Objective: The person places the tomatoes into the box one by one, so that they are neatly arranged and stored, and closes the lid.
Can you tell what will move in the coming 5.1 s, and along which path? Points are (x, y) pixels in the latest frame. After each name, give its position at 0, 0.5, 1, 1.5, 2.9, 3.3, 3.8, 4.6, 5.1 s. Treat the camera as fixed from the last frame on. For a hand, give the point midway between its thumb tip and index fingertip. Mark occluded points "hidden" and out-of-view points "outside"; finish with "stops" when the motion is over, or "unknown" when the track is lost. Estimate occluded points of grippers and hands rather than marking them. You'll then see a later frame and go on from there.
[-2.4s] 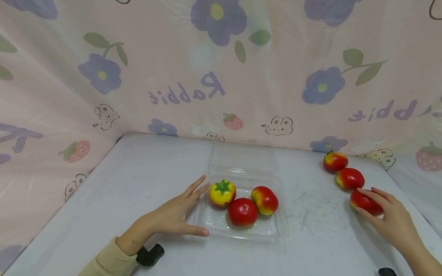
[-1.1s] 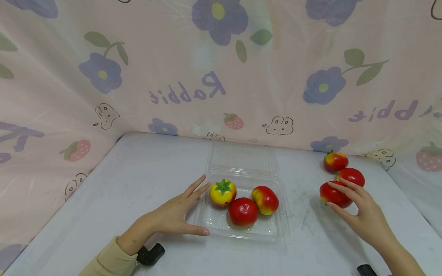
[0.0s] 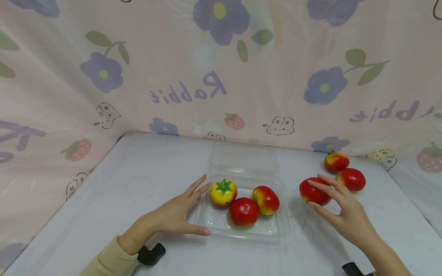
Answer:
red and yellow tomato: (316, 191) (302, 189) (289, 190) (277, 191) (243, 197) (232, 201) (220, 206) (218, 212) (218, 214)
right hand: (313, 196) (300, 195) (288, 196) (275, 198) (240, 206) (229, 210) (218, 215) (216, 217) (212, 218)

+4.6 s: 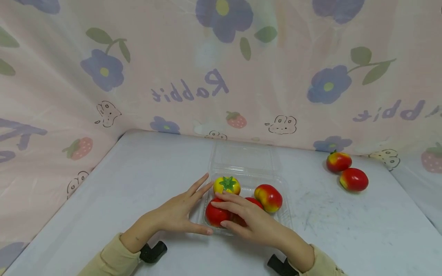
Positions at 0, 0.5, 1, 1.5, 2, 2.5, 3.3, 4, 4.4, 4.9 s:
right hand: (218, 217) (214, 218) (221, 217) (238, 211) (255, 205) (269, 199) (280, 194) (286, 190) (292, 189) (299, 187)

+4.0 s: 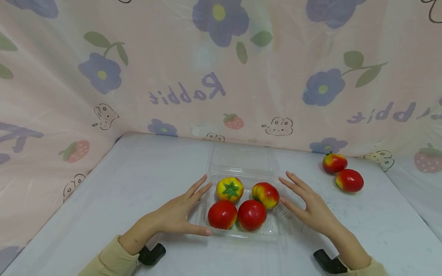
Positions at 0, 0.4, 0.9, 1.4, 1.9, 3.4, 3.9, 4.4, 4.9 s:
right hand: (283, 191) (288, 189) (296, 187) (305, 185) (311, 184) (338, 174) (344, 174) (347, 175) (348, 176)

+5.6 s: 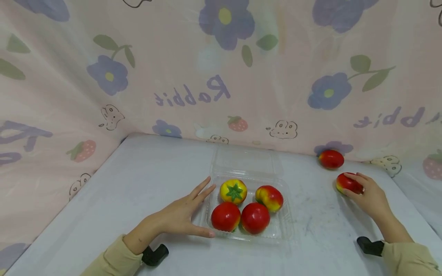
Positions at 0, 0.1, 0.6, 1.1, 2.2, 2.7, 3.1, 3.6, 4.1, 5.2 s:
red and yellow tomato: (350, 184) (349, 183) (343, 182) (334, 179) (310, 176) (297, 175) (290, 176) (281, 178) (269, 183) (255, 189)
right hand: (349, 184) (349, 184) (343, 184) (333, 181) (311, 182) (299, 182) (292, 183) (283, 185) (271, 190) (256, 191)

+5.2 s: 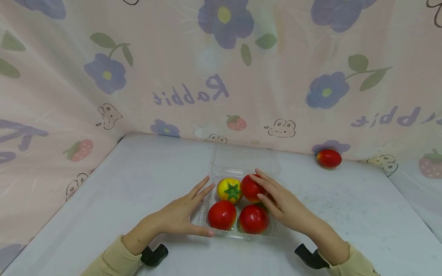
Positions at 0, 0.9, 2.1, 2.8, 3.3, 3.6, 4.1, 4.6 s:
right hand: (255, 190) (248, 194) (286, 183) (302, 178) (311, 173) (315, 170) (320, 167) (325, 165)

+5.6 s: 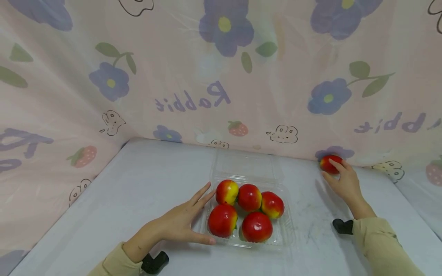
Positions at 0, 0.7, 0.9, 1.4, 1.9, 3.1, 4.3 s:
red and yellow tomato: (331, 164) (332, 164) (332, 164) (330, 164) (330, 165) (329, 163) (323, 167)
right hand: (331, 167) (332, 163) (332, 162) (331, 161) (333, 162) (329, 164) (323, 171)

